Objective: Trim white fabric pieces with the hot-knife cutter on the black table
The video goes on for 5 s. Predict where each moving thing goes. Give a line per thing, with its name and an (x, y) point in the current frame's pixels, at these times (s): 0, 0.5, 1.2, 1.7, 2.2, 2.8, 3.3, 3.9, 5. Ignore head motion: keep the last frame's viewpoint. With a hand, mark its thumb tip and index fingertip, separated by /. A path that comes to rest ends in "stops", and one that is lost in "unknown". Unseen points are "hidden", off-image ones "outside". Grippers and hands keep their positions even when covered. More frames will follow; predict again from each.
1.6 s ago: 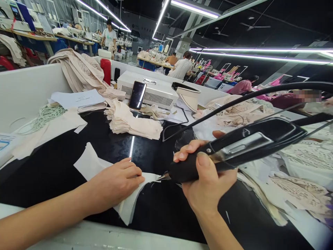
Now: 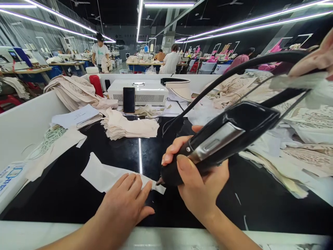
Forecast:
black hot-knife cutter: (216, 144) (188, 136) (178, 133) (186, 137) (174, 131) (200, 133) (216, 151) stops
white fabric piece: (119, 179) (119, 179) (118, 178) (121, 179) (121, 177) (124, 179) (126, 184) (126, 185) (121, 185)
left hand: (150, 209)/(150, 182) (152, 212)/(151, 183) (149, 207)/(150, 184) (145, 213)/(143, 187) (146, 214)/(143, 188) (117, 190)/(135, 186) (132, 185)/(135, 181) (132, 188)/(134, 182) (141, 205)/(150, 199)
right hand: (175, 150)/(193, 139) (156, 143)/(174, 135) (150, 139)/(167, 134) (151, 148)/(171, 136) (143, 141)/(161, 132) (164, 145)/(180, 128) (177, 162)/(192, 137) (174, 164)/(190, 138) (173, 166)/(189, 140)

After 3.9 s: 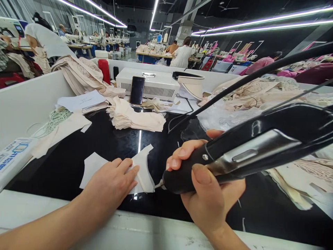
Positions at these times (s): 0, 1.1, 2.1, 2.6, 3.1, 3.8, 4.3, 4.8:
black hot-knife cutter: (247, 151) (244, 152) (231, 136) (224, 135) (216, 136) (227, 146) (226, 135) (210, 133)
white fabric piece: (127, 174) (123, 173) (123, 172) (123, 173) (123, 179) (128, 192) (130, 193) (131, 192)
left hand: (133, 177)/(136, 172) (141, 194)/(151, 189) (135, 189)/(150, 187) (137, 188)/(149, 187) (143, 201)/(152, 190) (136, 190)/(143, 183) (137, 191)/(146, 184) (137, 193)/(145, 184)
right hand: (192, 159)/(209, 134) (191, 161)/(208, 136) (183, 145)/(200, 125) (175, 141)/(193, 125) (170, 141)/(188, 129) (175, 153)/(195, 132) (176, 143)/(197, 125) (168, 138)/(187, 126)

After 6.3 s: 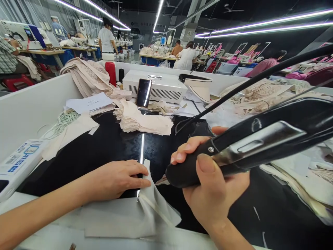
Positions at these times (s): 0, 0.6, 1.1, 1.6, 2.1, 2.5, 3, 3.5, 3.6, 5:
black hot-knife cutter: (249, 142) (215, 134) (247, 129) (304, 107) stops
white fabric piece: (138, 212) (138, 210) (141, 202) (143, 204) (162, 238) (149, 177) (148, 111) (146, 118) stops
white fabric piece: (70, 134) (70, 134) (70, 134) (70, 134) (70, 134) (70, 134) (70, 134) (70, 134) (70, 134) (122, 170)
left hand: (132, 179)/(150, 186) (134, 178)/(152, 186) (148, 178)/(153, 172) (145, 168)/(145, 173) (131, 158)/(131, 159) (121, 130)/(129, 147) (134, 97)/(132, 102) (102, 108)/(100, 108) (91, 112)/(89, 111) (134, 144)/(126, 154)
right hand: (197, 150)/(214, 131) (179, 140)/(196, 127) (194, 135)/(205, 128) unknown

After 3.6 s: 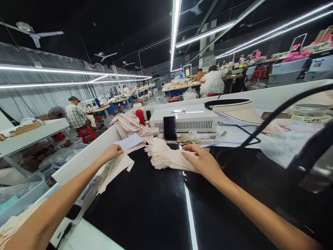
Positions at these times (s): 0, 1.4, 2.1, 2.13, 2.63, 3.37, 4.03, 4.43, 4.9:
black hot-knife cutter: (310, 163) (310, 163) (310, 163) (310, 163) (310, 163) (280, 172) (227, 167) (225, 168) (221, 167)
white fabric piece: (116, 169) (157, 216) (165, 192) (166, 189) (167, 229) outside outside outside outside
left hand: (127, 151)/(125, 150) (164, 186)/(159, 196) (144, 190)/(144, 197) (140, 188)/(142, 195) (163, 225)/(169, 229) outside (194, 233)/(191, 226) stops
right hand: (183, 152)/(181, 150) (167, 210)/(177, 230) (184, 180)/(180, 179) (185, 181)/(181, 180) outside (243, 177)/(261, 166) (207, 173)/(220, 163) (208, 175)/(216, 164) (208, 174)/(212, 157)

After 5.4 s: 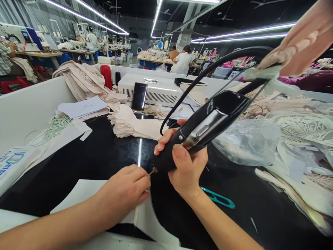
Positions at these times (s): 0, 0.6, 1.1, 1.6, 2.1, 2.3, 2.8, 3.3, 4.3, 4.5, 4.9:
black hot-knife cutter: (200, 132) (199, 131) (206, 125) (203, 128) (200, 129) (192, 131) (235, 130) (270, 160) hidden (272, 166) hidden
white fabric piece: (120, 206) (114, 201) (113, 201) (112, 202) (112, 202) (113, 202) (100, 188) stops
left hand: (147, 190)/(146, 192) (141, 191)/(150, 189) (140, 193)/(147, 193) (140, 192)/(149, 193) (142, 192)/(148, 189) (142, 191)/(149, 187) (134, 176)/(136, 171) (153, 225)/(158, 207) (152, 223)/(156, 200) (152, 221)/(156, 200) (150, 220)/(155, 200)
right hand: (173, 144)/(180, 127) (172, 142)/(179, 126) (178, 139)/(184, 123) (173, 139)/(181, 126) (170, 142)/(178, 129) (163, 143)/(173, 133) (197, 145)/(201, 132) (212, 176)/(213, 146) (218, 175)/(216, 152) (210, 181)/(208, 157) (219, 183)/(213, 157)

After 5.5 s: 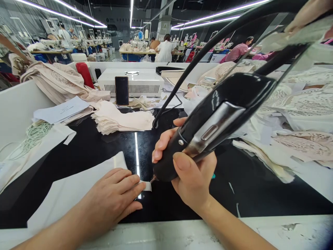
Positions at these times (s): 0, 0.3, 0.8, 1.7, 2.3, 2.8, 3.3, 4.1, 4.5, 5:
black hot-knife cutter: (212, 126) (205, 129) (216, 136) (219, 136) (181, 122) (184, 127) (188, 125) (192, 144) (189, 143) (206, 118)
white fabric piece: (86, 186) (86, 187) (87, 186) (90, 185) (92, 184) (91, 185) (90, 185) (90, 186) (89, 187) (124, 176)
left hand: (142, 203)/(146, 186) (142, 204)/(146, 187) (141, 203)/(145, 186) (132, 188)/(139, 190) (135, 187)/(140, 190) (135, 186)/(138, 191) (135, 186)/(137, 191) (135, 186)/(137, 193) (136, 187)/(138, 190) (126, 180)/(132, 181)
right hand: (172, 152)/(178, 134) (166, 149)/(175, 135) (175, 162)/(181, 144) (181, 167)/(185, 134) (149, 142)/(161, 121) (155, 143)/(166, 121) (159, 142)/(171, 123) (169, 150)/(177, 126) (163, 156)/(174, 129) (177, 127)/(186, 114)

